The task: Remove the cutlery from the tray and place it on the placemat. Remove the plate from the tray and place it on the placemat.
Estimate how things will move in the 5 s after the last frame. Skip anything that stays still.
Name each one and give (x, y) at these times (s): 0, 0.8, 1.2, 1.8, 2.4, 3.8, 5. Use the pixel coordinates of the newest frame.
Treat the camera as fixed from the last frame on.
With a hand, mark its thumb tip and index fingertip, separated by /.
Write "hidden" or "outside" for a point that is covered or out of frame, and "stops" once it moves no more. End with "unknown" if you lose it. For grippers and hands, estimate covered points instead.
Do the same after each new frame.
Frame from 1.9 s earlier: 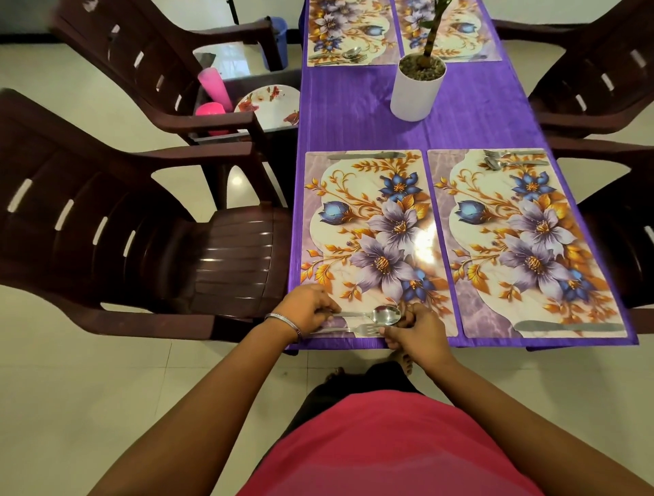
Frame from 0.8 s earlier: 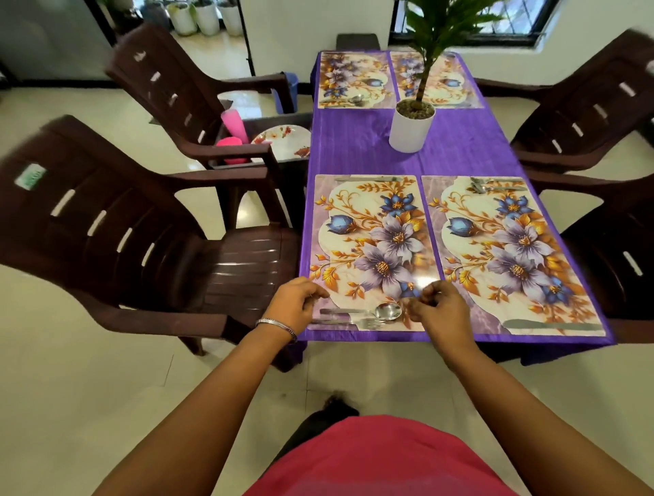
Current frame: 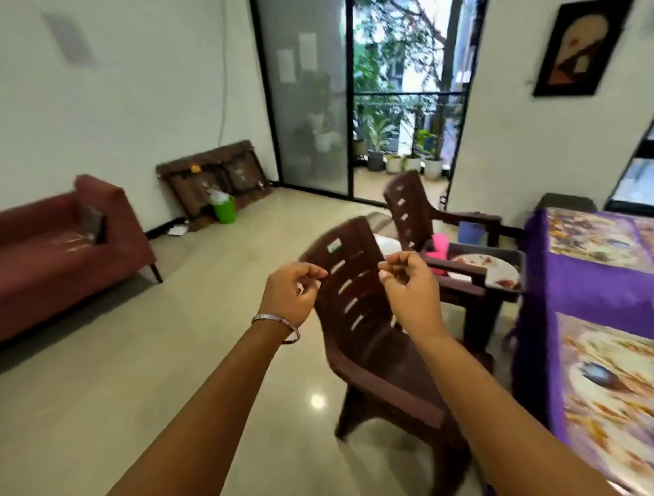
white plate with rose pattern: (486, 271) (486, 271) (486, 271) (486, 271) (486, 271) (486, 271) (473, 273)
left hand: (314, 284)/(326, 278) (189, 134)/(194, 131) (218, 121)/(219, 119) (294, 119)/(294, 115) (382, 128)/(382, 125) (468, 202)/(472, 203) (495, 265)/(502, 270)
right hand: (382, 274)/(386, 264) (221, 133)/(223, 129) (242, 118)/(243, 113) (310, 114)/(310, 109) (394, 126)/(396, 124) (446, 197)/(450, 193) (458, 279)/(442, 282)

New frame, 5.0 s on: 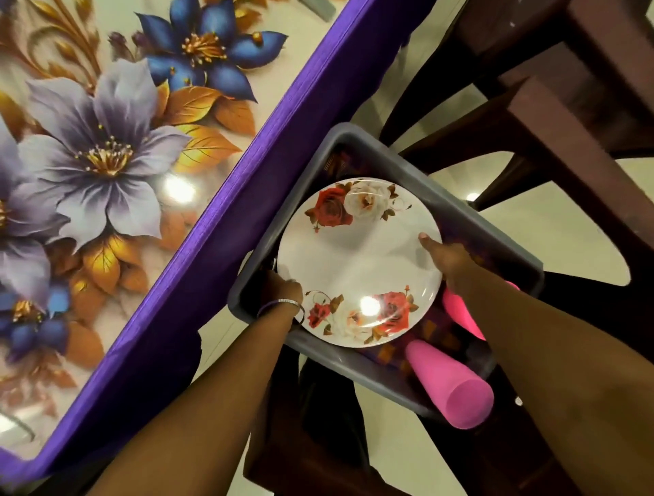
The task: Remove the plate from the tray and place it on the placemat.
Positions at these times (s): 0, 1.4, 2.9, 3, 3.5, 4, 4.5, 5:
white plate with rose pattern: (360, 262) hidden (1, 140) (3, 143) (25, 143) (6, 143) outside outside

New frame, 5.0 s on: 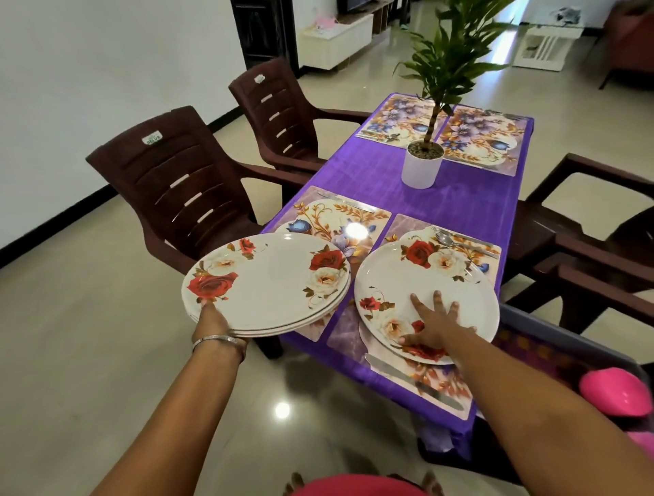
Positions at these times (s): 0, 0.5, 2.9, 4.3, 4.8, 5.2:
white plate with rose pattern: (266, 281) (273, 281) (296, 239) (293, 238) (274, 245) (274, 245)
white plate with rose pattern: hidden hidden (229, 184) (232, 184) (306, 188) (477, 334)
left hand: (212, 291)/(222, 294) (213, 285)/(223, 296) (205, 188)/(205, 186) (205, 185)/(206, 187) (268, 170)/(274, 187) (408, 276)/(412, 280)
right hand: (397, 338)/(416, 294) (379, 249)/(380, 262) (329, 276)/(339, 278) (331, 271)/(343, 282) (357, 200)/(373, 215) (613, 445)/(620, 441)

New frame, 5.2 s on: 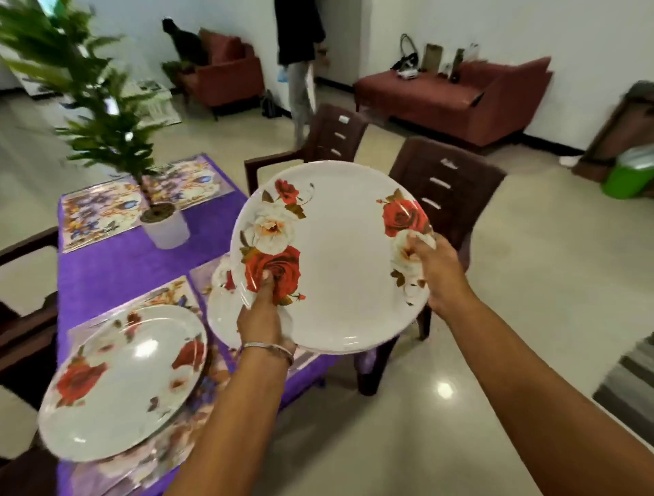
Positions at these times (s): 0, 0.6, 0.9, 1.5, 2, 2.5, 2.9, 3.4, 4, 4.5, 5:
white plate with rose pattern: (332, 256) (514, 175) (532, 127) (489, 107) (412, 94) (356, 76) (306, 81) (247, 93) (190, 105) (168, 147) (121, 178)
white plate with rose pattern: hidden hidden hidden hidden hidden hidden hidden hidden (218, 96) (201, 130) (198, 159)
left hand: (271, 267)/(272, 272) (474, 156)/(476, 161) (478, 111)/(492, 118) (467, 99)/(469, 101) (403, 85)/(401, 87) (348, 69)/(348, 70) (310, 75)/(306, 78) (256, 84)/(251, 89) (213, 91)/(212, 104) (206, 121)/(207, 141) (221, 137)/(225, 155)
right hand: (407, 237)/(406, 234) (610, 153)/(606, 147) (612, 107)/(609, 101) (537, 82)/(537, 74) (442, 69)/(440, 65) (379, 56)/(378, 52) (318, 60)/(315, 56) (250, 71)/(247, 69) (177, 81)/(174, 82) (134, 119)/(132, 120) (80, 147)/(79, 151)

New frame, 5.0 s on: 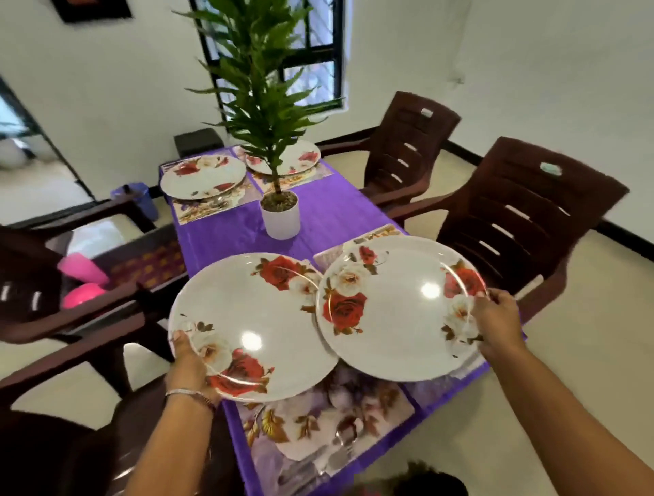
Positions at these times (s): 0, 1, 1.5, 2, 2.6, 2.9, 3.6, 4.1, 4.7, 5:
white plate with rose pattern: (403, 308) (397, 302) (399, 302) (403, 302) (414, 296) stops
white plate with rose pattern: (253, 325) (271, 359) (278, 362) (286, 361) (292, 340) (287, 358) (286, 364) (285, 360) (292, 358) (303, 350)
left hand: (177, 328)/(196, 340) (220, 413)/(230, 410) (221, 416)/(241, 404) (232, 411)/(257, 398) (221, 401)/(229, 396) (221, 412)/(220, 418) (242, 411)/(206, 391) (351, 393)/(327, 348) (360, 375)/(341, 345) (341, 360)/(312, 340)
right hand: (476, 285)/(477, 288) (452, 271)/(451, 275) (458, 278)/(455, 272) (456, 279)/(462, 265) (356, 318)/(349, 300) (344, 336)/(340, 322) (359, 329)/(355, 315) (383, 343)/(378, 335) (379, 336)/(378, 327) (335, 340)/(323, 324)

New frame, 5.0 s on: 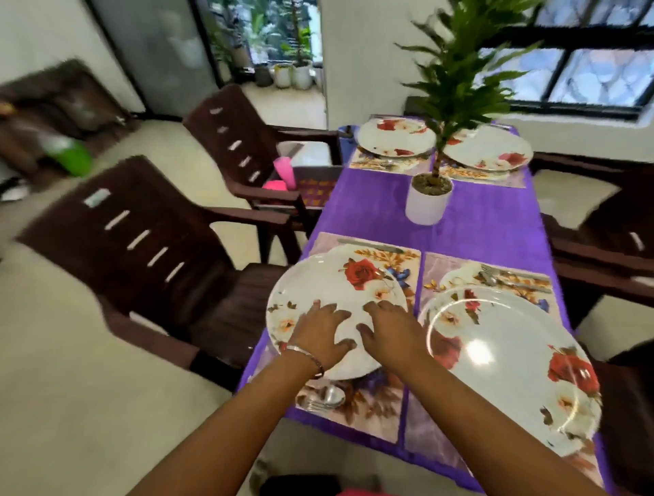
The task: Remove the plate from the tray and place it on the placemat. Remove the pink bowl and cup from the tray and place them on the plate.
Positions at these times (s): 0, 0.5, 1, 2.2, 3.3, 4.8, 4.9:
left hand: (354, 340)/(348, 308) (69, 340)/(67, 313) outside outside (128, 37)/(135, 38) (324, 55)/(326, 59) (327, 63)/(327, 66)
right hand: (358, 319)/(363, 302) (70, 315)/(79, 300) outside outside (138, 37)/(141, 39) (315, 62)/(314, 55) (316, 66)/(318, 64)

